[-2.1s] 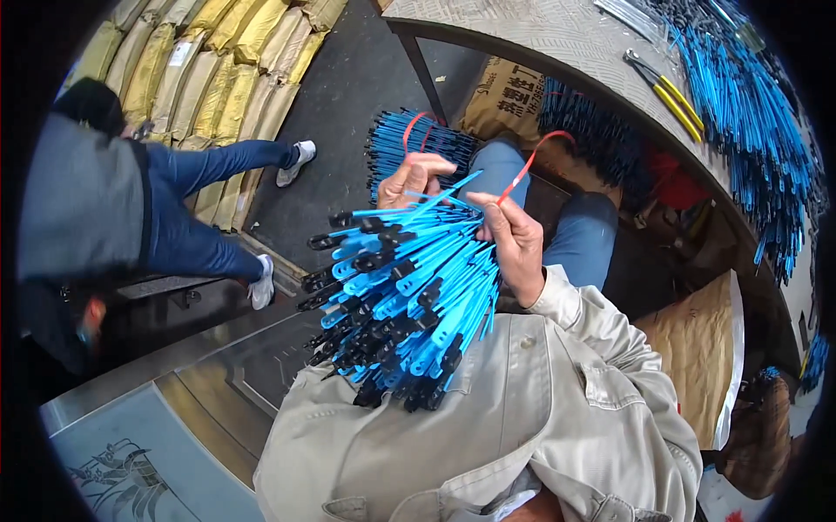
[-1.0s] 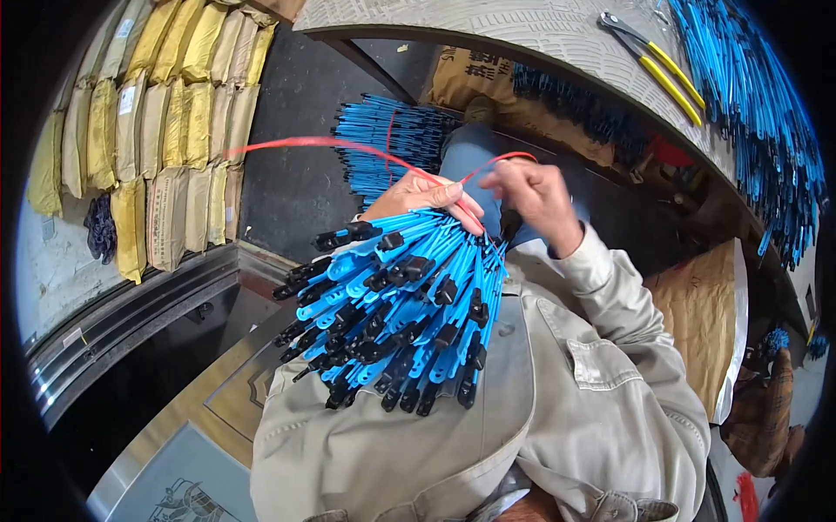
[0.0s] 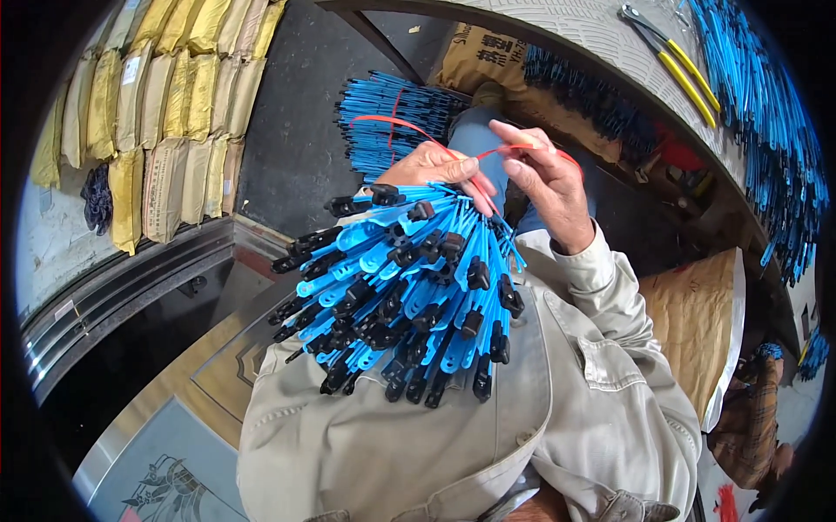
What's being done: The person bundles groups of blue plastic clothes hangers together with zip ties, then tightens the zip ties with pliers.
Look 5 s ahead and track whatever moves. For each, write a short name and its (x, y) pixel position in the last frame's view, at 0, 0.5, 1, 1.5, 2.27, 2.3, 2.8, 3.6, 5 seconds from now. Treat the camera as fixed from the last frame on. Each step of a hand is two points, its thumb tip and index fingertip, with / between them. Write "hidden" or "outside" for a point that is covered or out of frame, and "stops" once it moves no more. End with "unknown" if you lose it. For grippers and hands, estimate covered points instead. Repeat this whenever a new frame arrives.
bundle of blue plastic hangers with black tips: (411, 274) (441, 272) (438, 280) (427, 274) (429, 271) (432, 268) (433, 289) (437, 140) (512, 228)
red tie strap: (473, 176) (572, 114) (418, 114) (502, 179) (494, 180) (496, 178) (476, 205) (528, 198) (533, 222)
left hand: (479, 165)/(487, 203) (477, 145)/(494, 172) (430, 123)/(446, 158) (422, 122)/(436, 164) (405, 114)/(426, 152) (398, 112)/(421, 147) (366, 154)/(369, 197) (417, 155)/(433, 160) (537, 210)/(522, 209)
right hand: (524, 149)/(509, 129) (604, 168)/(598, 215) (574, 278)/(560, 295) (551, 186)/(544, 171) (565, 154)/(541, 162) (568, 156)/(546, 162) (589, 254)/(563, 269) (508, 73)/(497, 93) (557, 159)/(553, 174)

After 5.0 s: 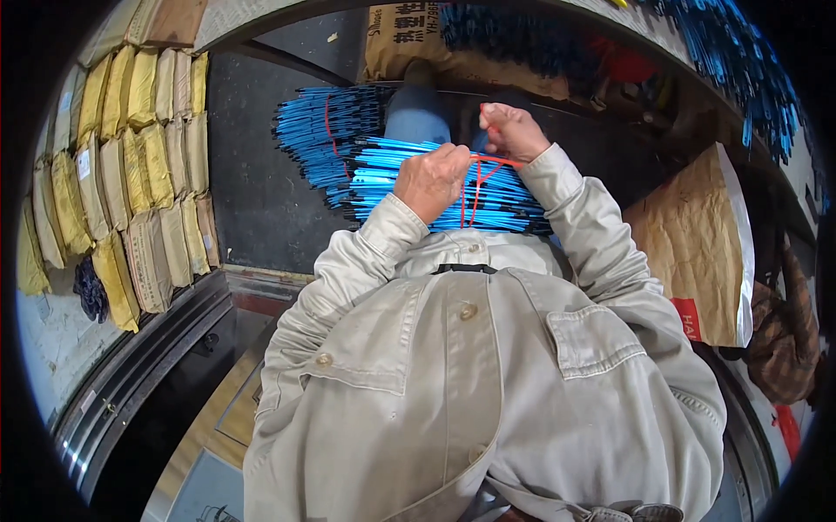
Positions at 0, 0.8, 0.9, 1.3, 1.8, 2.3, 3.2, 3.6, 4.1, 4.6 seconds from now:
left hand: (473, 161)/(458, 167) (475, 141)/(457, 153) (476, 135)/(458, 145) (496, 120)/(478, 125) (498, 163)/(479, 158) (503, 108)/(490, 134) (500, 105)/(492, 137) (499, 104)/(490, 136) (499, 92)/(489, 125) (468, 110)/(457, 132)
right hand: (483, 106)/(484, 122) (532, 142)/(521, 148) (517, 168)/(510, 182) (502, 185)/(500, 203) (476, 213)/(480, 223) (535, 53)/(528, 58) (488, 151)/(504, 157) (494, 163)/(502, 172) (498, 132)/(490, 155) (456, 236)/(463, 235)

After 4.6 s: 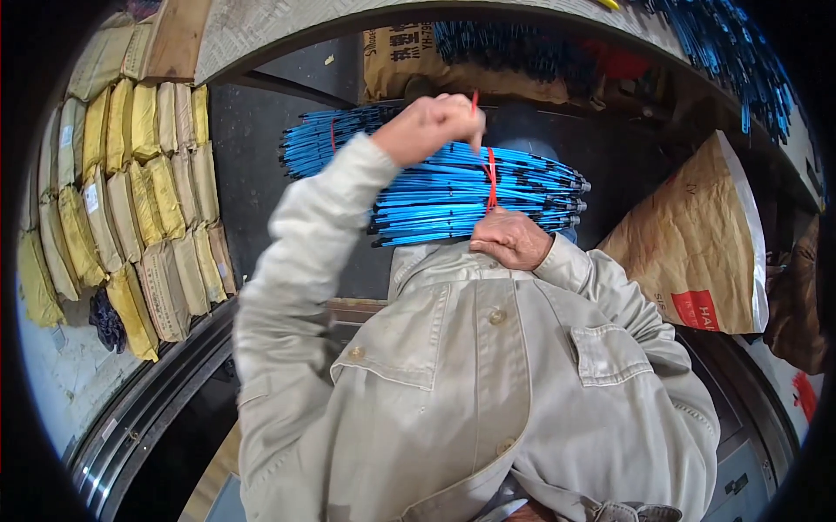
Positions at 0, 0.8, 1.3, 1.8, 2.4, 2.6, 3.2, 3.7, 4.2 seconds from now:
bundle of blue plastic hangers with black tips: (479, 193) (475, 142) (455, 161) (449, 154) (482, 165) (491, 180) (482, 169) (502, 155) (495, 185)
red tie strap: (492, 183) (468, 171) (451, 156) (435, 141) (456, 141) (474, 154) (487, 138) (478, 142) (490, 180)
left hand: (477, 125)/(468, 147) (472, 54)/(471, 64) (464, 117)/(457, 123) (437, 137)/(435, 139) (432, 60)/(436, 65) (391, 69)/(400, 86) (446, 70)/(450, 72) (429, 81)/(446, 86) (442, 105)/(457, 109)
right hand: (474, 249)/(480, 248) (461, 129)/(457, 135) (450, 233)/(454, 229) (457, 198)/(463, 192) (461, 204)/(465, 198) (477, 206)/(475, 205) (495, 186)/(491, 188) (482, 172)/(477, 177) (496, 225)/(492, 240)

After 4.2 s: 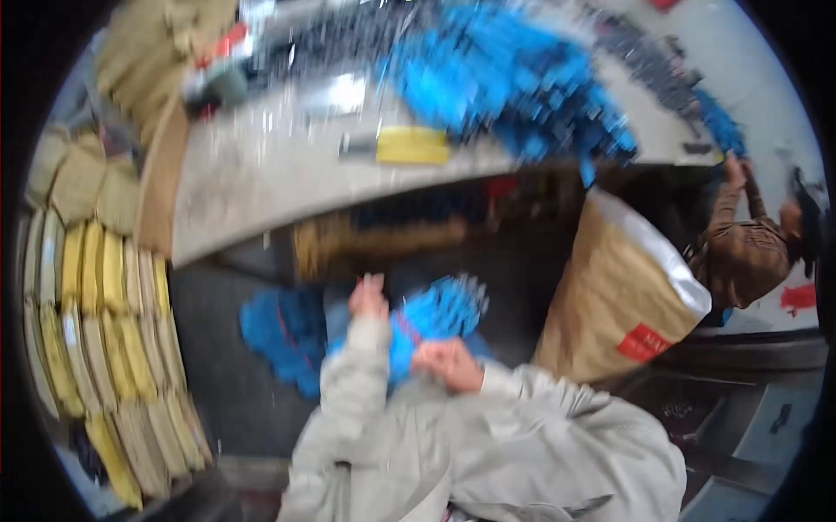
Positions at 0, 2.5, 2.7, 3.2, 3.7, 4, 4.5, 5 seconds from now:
red tie strap: (406, 326) (411, 314) (415, 316) (419, 322) stops
left hand: (360, 273)/(373, 272) (401, 301)/(401, 300) (407, 307)/(405, 303) (415, 319)/(414, 317) (416, 315)/(417, 311) (419, 315)/(421, 310) (416, 309)/(417, 304) (414, 316)/(411, 294)
right hand: (413, 359)/(415, 372) (411, 373)/(415, 368) (412, 372)/(416, 368) (414, 376)/(416, 371) (457, 279)/(442, 292) (415, 259)/(408, 256) (434, 326)/(437, 321) (423, 307)/(425, 304)

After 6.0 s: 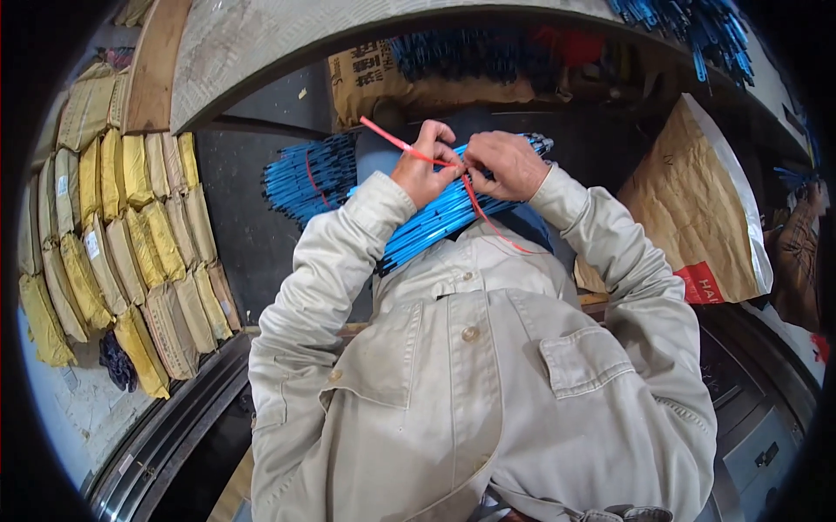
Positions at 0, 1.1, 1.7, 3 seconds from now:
left hand: (458, 171)/(450, 142) (455, 165)/(458, 158) (457, 166)/(456, 159) (445, 198)/(444, 193)
right hand: (473, 171)/(476, 162) (469, 160)/(469, 154) (472, 153)/(463, 146) (467, 136)/(475, 132)

